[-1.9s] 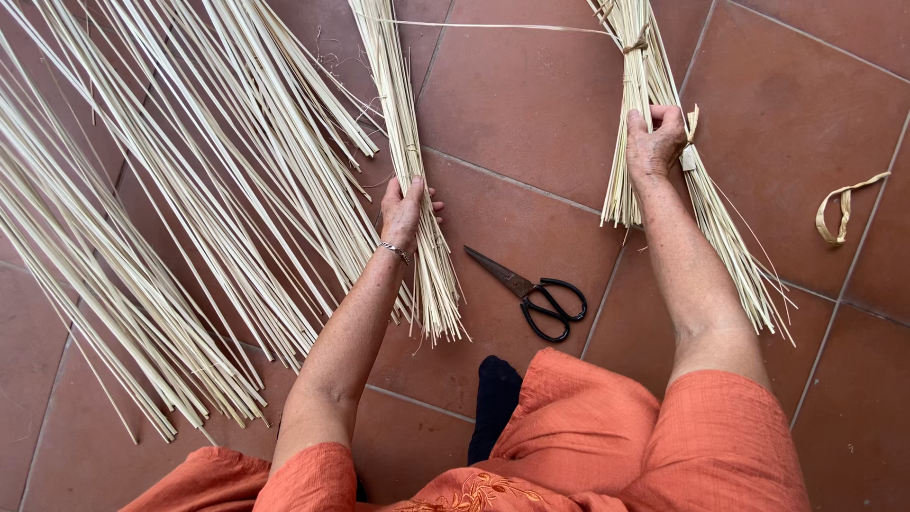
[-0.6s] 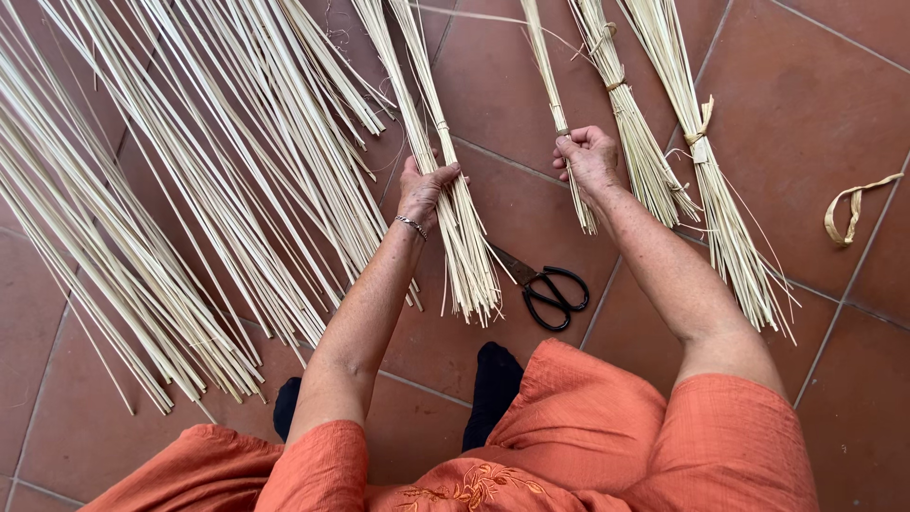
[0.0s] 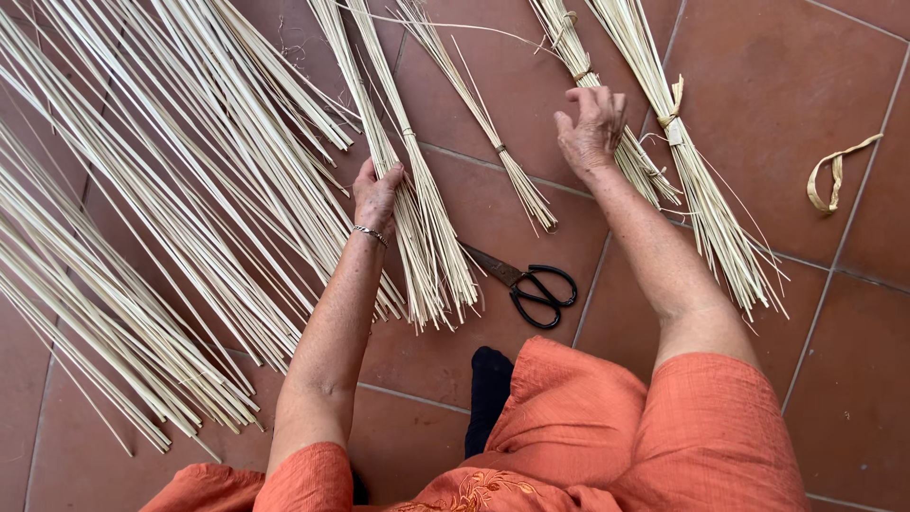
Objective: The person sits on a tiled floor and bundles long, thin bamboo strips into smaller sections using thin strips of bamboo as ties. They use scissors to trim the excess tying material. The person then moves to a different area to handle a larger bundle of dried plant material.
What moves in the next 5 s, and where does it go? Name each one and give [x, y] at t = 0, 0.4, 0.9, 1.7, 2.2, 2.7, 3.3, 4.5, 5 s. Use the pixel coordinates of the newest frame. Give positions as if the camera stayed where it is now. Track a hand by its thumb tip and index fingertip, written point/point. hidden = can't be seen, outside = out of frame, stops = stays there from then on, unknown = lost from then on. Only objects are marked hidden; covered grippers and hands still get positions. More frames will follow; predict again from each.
long bundle of bamboo strips: [380, 145] [355, 125] [362, 130] [355, 165] stops
thick bamboo bundle with brown tie: [584, 74] [578, 59] [580, 72] [534, 184] [546, 181] [585, 158] [624, 131] [612, 141] [603, 120]
few loose long bamboo strips: hidden hidden hidden [313, 21] [317, 41] [61, 81] [47, 205] [135, 124] [142, 179]
brown bamboo tie loop: [563, 26] [557, 15] [563, 9] [503, 135] [515, 129] [492, 98] [373, 101] stops
left hand: [399, 165]/[392, 152] [377, 169]/[377, 161] [399, 175]/[356, 143] [298, 0]/outside [295, 32]/[305, 28] [35, 78]/[53, 89] outside outside outside
right hand: [559, 121]/[569, 100] [575, 109]/[602, 84] [588, 101]/[605, 88] [572, 175]/[583, 158] [573, 171]/[586, 156] [601, 153]/[618, 147] [632, 132]/[652, 127] [613, 154]/[627, 139] [609, 125]/[621, 96]

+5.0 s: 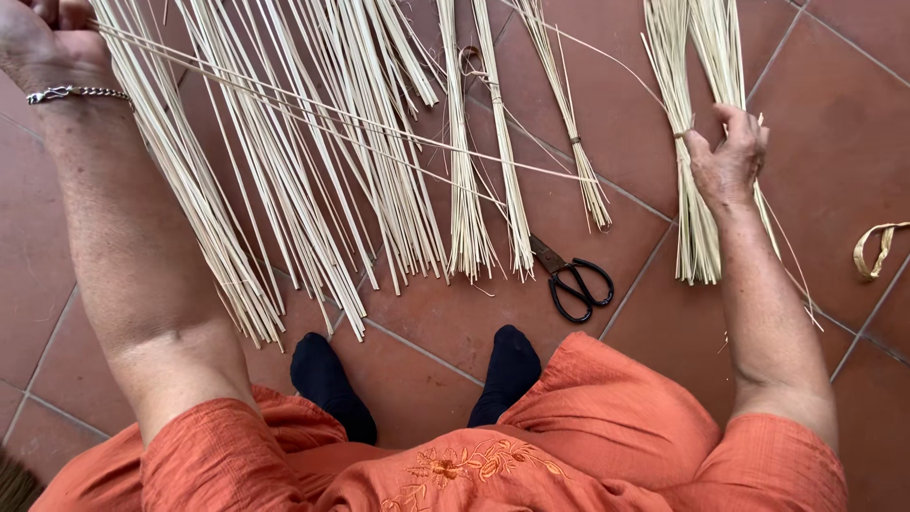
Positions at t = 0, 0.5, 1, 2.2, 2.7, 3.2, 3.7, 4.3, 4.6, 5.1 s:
few loose long bamboo strips: [242, 82] [307, 69] [415, 92] [450, 80] [447, 121] [450, 132] [456, 132] [448, 131] [454, 126] [454, 120]
left hand: outside outside/[24, 12] outside [511, 147]/[518, 142] [477, 140]/[495, 141] [465, 129]/[481, 118] [480, 132]/[496, 120] [449, 110]/[466, 96] [469, 122]/[482, 109] [475, 115]/[493, 108]
right hand: [692, 140]/[713, 114] [485, 241]/[481, 156] [507, 181]/[491, 198] [542, 156]/[538, 152] [535, 196]/[525, 199] [533, 212]/[515, 225] [533, 210]/[524, 212] [548, 226]/[541, 230] [552, 210]/[548, 220] [602, 177]/[555, 193]

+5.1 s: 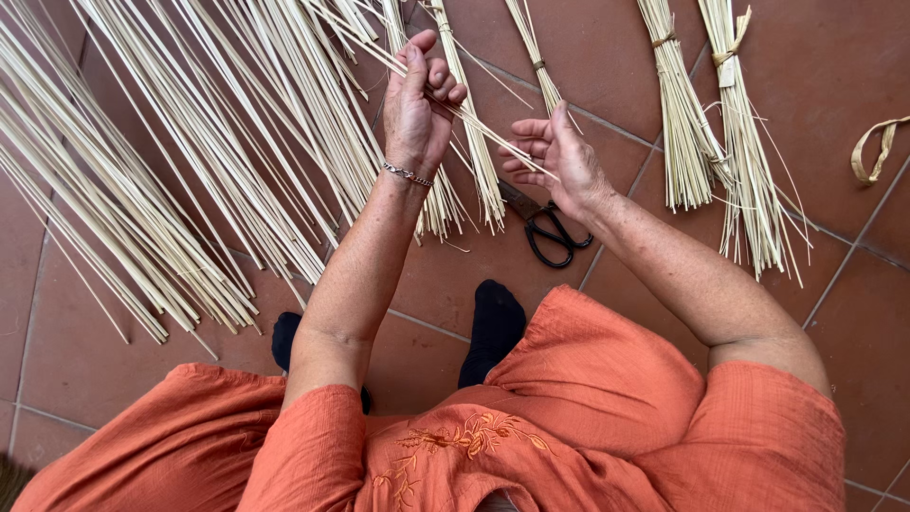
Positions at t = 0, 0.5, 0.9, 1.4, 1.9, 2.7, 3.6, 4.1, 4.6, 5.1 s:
slim long bundle of bamboo strips: [459, 78] [459, 78] [459, 78] [459, 78] [459, 78] [459, 78] [488, 23] [508, 62] [467, 102] [444, 99]
few loose long bamboo strips: [387, 60] [387, 56] [361, 67] [400, 34] [395, 64] [289, 72] [240, 12] [356, 6] [395, 19] [397, 36]
thin bamboo tying strip: [443, 21] [443, 21] [443, 21] [443, 21] [443, 21] [443, 21] [505, 27] [513, 97] [485, 116] [482, 119]
left hand: [409, 50]/[430, 38] [440, 79]/[461, 79] [377, 59]/[393, 56] outside [458, 156]/[463, 162] [386, 156]/[395, 154] [363, 46]/[379, 39] [443, 71]/[454, 72] [478, 113]/[476, 121] [461, 115]/[463, 120]
right hand: [562, 106]/[514, 131] [513, 139]/[491, 161] [508, 199]/[502, 216] [485, 201]/[474, 216] [465, 194]/[457, 215] [453, 148]/[455, 143] [531, 95]/[536, 84] [535, 153]/[550, 141] [497, 160]/[504, 141] [499, 129]/[491, 129]

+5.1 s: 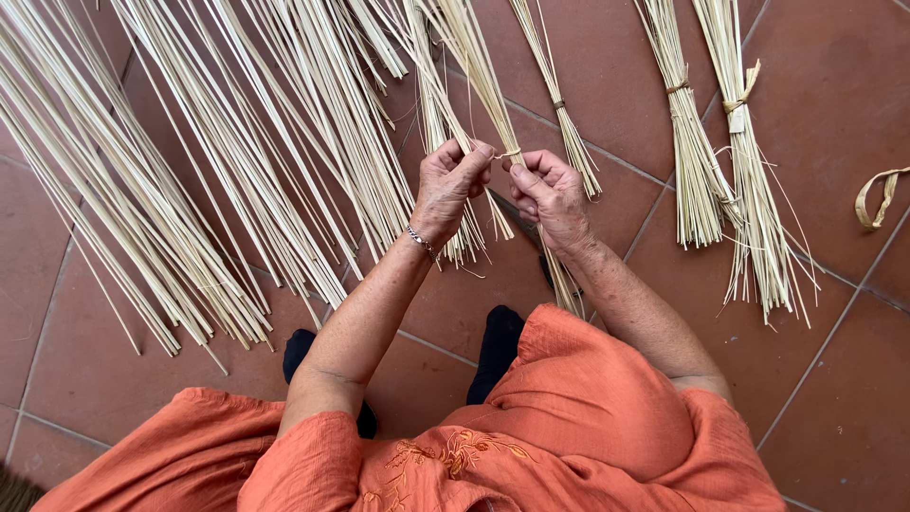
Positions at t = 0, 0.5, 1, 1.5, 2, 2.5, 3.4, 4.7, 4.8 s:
slim long bundle of bamboo strips: [513, 154] [525, 145] [542, 145] [520, 152] [507, 156] [507, 156] [490, 164] [449, 155] [456, 151]
few loose long bamboo strips: [429, 74] [411, 78] [404, 80] [507, 71] [513, 89] [509, 86] [493, 88] [521, 97] [523, 93]
thin bamboo tying strip: [506, 154] [502, 160] [499, 164] [521, 154] [496, 160] [504, 167] [488, 166] [526, 212] [526, 212]
left hand: [485, 149]/[487, 153] [480, 164]/[483, 165] [472, 172]/[487, 179] [520, 221]/[520, 208] [479, 175]/[482, 177] [496, 189]/[490, 187] [474, 132]/[462, 114] [462, 146]/[465, 150] [468, 144]/[472, 144]
right hand: [521, 163]/[514, 163] [526, 149]/[515, 152] [536, 144]/[528, 148] [512, 160]/[509, 160] [512, 171]/[503, 158] [508, 169]/[498, 152] [492, 184]/[489, 165] [536, 154]/[523, 145] [533, 154]/[527, 137]

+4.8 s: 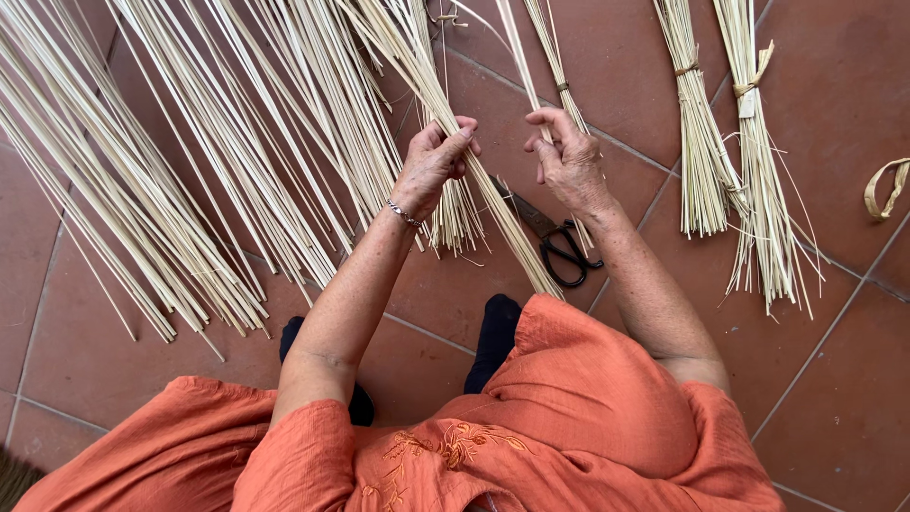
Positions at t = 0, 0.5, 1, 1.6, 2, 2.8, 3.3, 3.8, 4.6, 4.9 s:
slim long bundle of bamboo strips: [455, 135] [497, 142] [497, 135] [460, 114] [474, 126] [374, 125] [489, 152] [480, 154] [493, 152] [519, 167]
few loose long bamboo strips: [525, 74] [506, 119] hidden hidden hidden hidden hidden hidden hidden hidden
thin bamboo tying strip: [510, 196] [510, 196] [510, 196] [510, 196] [509, 202] [508, 207] [526, 178] [540, 195] [524, 145] [512, 151]
left hand: [467, 128]/[472, 128] [474, 89]/[476, 93] [434, 51]/[422, 65] [441, 58]/[433, 61] [434, 84]/[474, 76] [367, 73]/[404, 84] [483, 145]/[495, 162] [477, 139]/[488, 142] [488, 144]/[478, 145] [508, 172]/[494, 172]
right hand: [535, 139]/[528, 121] [516, 146]/[508, 129] [527, 150]/[517, 139] [500, 190]/[493, 168] [497, 213]/[501, 181] [503, 187]/[513, 175] [508, 150]/[510, 147] [497, 170]/[496, 161] [515, 173]/[507, 159] [513, 147]/[508, 143]

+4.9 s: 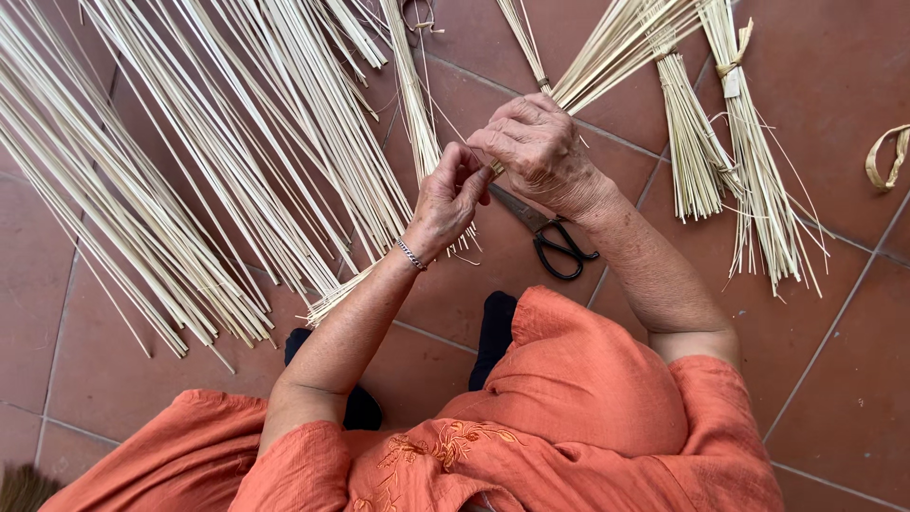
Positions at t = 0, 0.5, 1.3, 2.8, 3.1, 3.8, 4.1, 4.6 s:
slim long bundle of bamboo strips: [498, 165] [512, 196] [475, 136] [501, 135] [503, 143] [514, 137] [509, 140] [503, 133]
thin bamboo tying strip: [466, 145] [502, 188] [482, 141] [467, 128] [488, 137] [490, 132] [491, 138] [487, 125]
left hand: [489, 171]/[476, 171] [494, 204]/[493, 202] [467, 129]/[461, 137] [484, 133]/[483, 139] [472, 127]/[477, 147] [472, 130]/[464, 127] [480, 147]/[476, 151] [476, 127]/[468, 134]
right hand: [488, 145]/[481, 141] [498, 172]/[495, 159] [492, 159]/[499, 140] [499, 142]/[494, 130] [508, 137]/[507, 125] [511, 126]/[510, 112] [506, 128]/[504, 112] [502, 133]/[493, 121]

